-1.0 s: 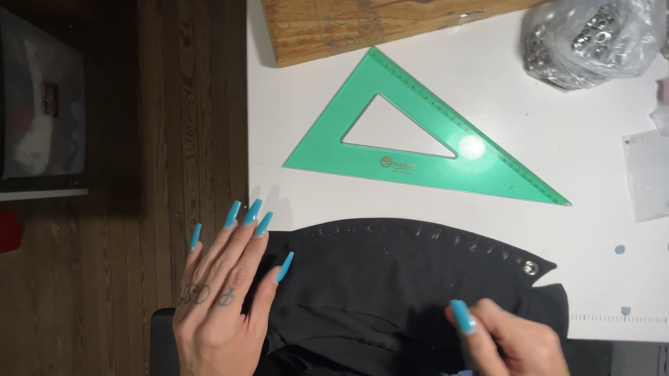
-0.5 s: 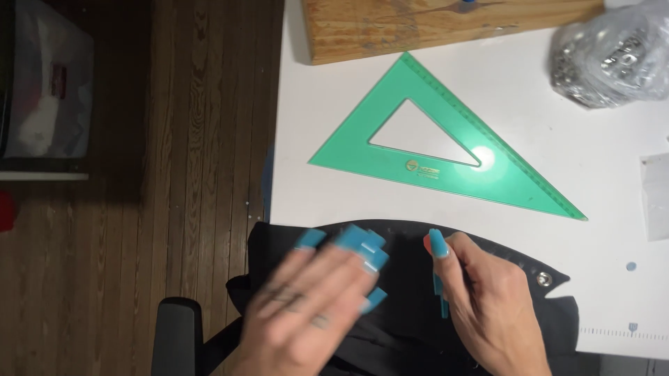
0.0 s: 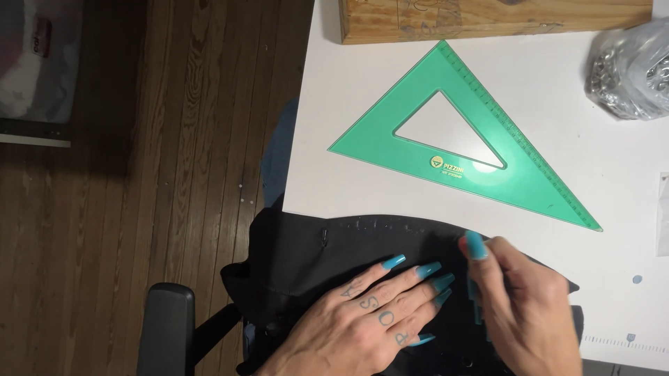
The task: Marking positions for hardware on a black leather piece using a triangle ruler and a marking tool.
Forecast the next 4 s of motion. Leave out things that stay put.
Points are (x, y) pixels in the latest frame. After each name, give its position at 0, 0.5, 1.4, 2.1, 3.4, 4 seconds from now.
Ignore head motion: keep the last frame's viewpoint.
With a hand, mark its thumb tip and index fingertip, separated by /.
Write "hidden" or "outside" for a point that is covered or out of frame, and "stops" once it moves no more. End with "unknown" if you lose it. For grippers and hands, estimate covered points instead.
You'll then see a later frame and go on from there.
red marking chalk: (463, 243) (446, 231) (438, 219) (426, 220) (416, 213) (535, 314)
left hand: (423, 326)/(438, 297) (402, 319)/(428, 293) (399, 316)/(412, 282) (390, 323)/(398, 283) (374, 316)/(387, 289) (365, 302)/(371, 260)
right hand: (471, 247)/(484, 293) (444, 234)/(457, 264) (426, 228)/(444, 261) (415, 227)/(447, 263) (393, 231)/(420, 259) (546, 310)/(531, 363)

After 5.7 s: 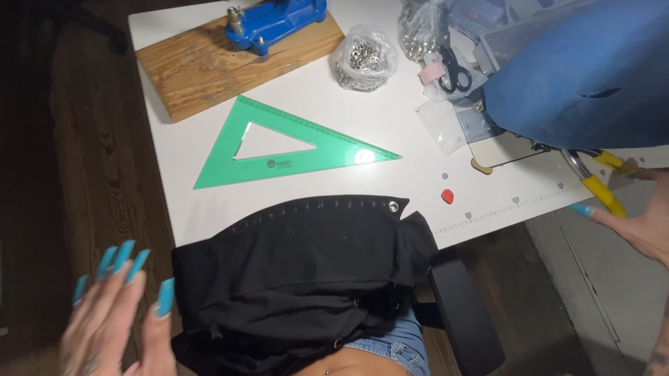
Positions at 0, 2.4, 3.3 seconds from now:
black leather piece with eyelet: (303, 274) (296, 277) (108, 251)
left hand: (157, 302)/(142, 270) (161, 374)/outside outside
right hand: (587, 210)/(633, 173) (511, 171)/(508, 146) (160, 246)/(193, 245)

